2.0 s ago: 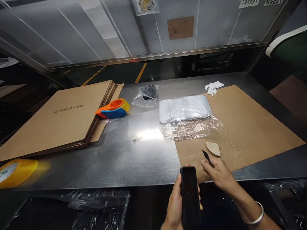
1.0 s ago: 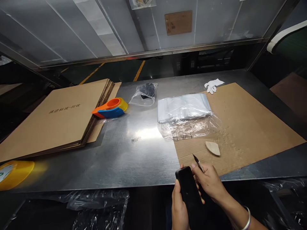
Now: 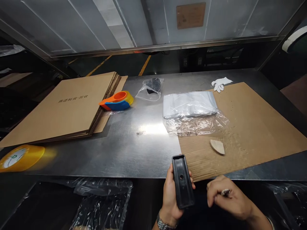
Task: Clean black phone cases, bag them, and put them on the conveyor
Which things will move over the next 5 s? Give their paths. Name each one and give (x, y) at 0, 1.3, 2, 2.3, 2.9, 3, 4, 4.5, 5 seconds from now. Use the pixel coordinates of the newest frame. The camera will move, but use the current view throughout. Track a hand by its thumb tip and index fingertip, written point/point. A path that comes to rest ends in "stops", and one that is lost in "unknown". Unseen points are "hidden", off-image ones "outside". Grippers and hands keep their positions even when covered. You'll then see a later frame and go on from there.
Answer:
black phone case: (183, 181) (200, 190) (193, 166) (190, 170) (191, 175) (192, 175) (195, 189) stops
cream-handled craft knife: (225, 192) (217, 162) (223, 165) (220, 165) (218, 166) (221, 164) (201, 179) stops
left hand: (176, 164)/(189, 171) (195, 167)/(212, 186) (173, 157)/(186, 158) (181, 165)/(186, 169) (182, 168)/(188, 174) (181, 169)/(187, 173) (188, 179)/(185, 164) stops
right hand: (210, 198)/(207, 210) (211, 167)/(204, 157) (212, 167)/(208, 163) (208, 164)/(205, 161) (211, 163)/(208, 170) (211, 163)/(206, 165) (204, 181)/(205, 190) stops

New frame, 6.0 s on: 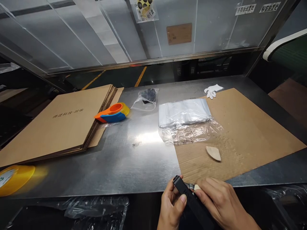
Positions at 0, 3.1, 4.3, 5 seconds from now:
black phone case: (193, 203) (199, 163) stops
cream-handled craft knife: (197, 188) (245, 150) stops
small clear plastic bag: hidden (196, 119) (207, 129) (202, 155)
left hand: (185, 194)/(183, 176) (201, 120)/(201, 117) (193, 117)/(195, 117) (198, 150)/(198, 156)
right hand: (198, 190)/(200, 198) (197, 120)/(199, 119) (220, 132)/(216, 136) (209, 150)/(210, 156)

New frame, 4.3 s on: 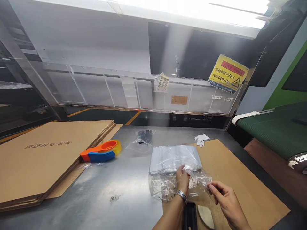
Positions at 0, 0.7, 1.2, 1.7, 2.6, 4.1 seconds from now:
black phone case: (190, 217) (190, 217) (190, 217) outside outside outside
small clear plastic bag: (198, 181) (194, 216) (177, 214) (169, 213) (187, 226) (185, 218)
left hand: (185, 165)/(187, 165) (190, 209)/(190, 218) (163, 220)/(168, 207) (160, 204)/(162, 205) outside outside
right hand: (209, 186)/(206, 190) (200, 209)/(202, 217) (198, 218)/(194, 217) outside outside outside

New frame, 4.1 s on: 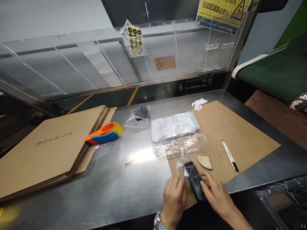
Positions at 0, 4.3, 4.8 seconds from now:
black phone case: hidden (180, 166) (179, 204)
beige wedge sponge: (205, 162) hidden (197, 176)
left hand: (185, 182)/(189, 181) (176, 164)/(173, 150) (186, 205)/(183, 182)
right hand: (203, 181)/(198, 177) (196, 169)/(192, 154) (198, 182)/(192, 168)

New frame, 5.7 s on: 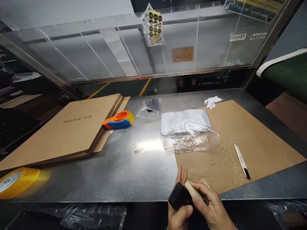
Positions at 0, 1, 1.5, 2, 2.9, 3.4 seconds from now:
black phone case: hidden (189, 217) (181, 204) (176, 198) (193, 205) (191, 214)
beige wedge sponge: (192, 191) (196, 193) outside (183, 223) (215, 168) (215, 168)
right hand: (194, 198)/(187, 183) (199, 204)/(186, 193) outside/(177, 224) outside/(178, 220) (198, 188)/(193, 176) (197, 194)/(194, 186)

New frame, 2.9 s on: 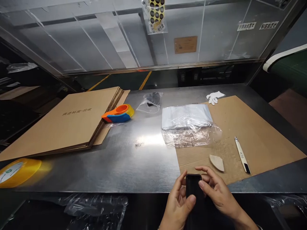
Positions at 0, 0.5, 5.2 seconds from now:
black phone case: (194, 198) (191, 206) (141, 204)
left hand: (193, 193)/(190, 173) (183, 183)/(204, 206) (126, 222)/(122, 191)
right hand: (199, 181)/(194, 170) (198, 188)/(195, 180) unknown

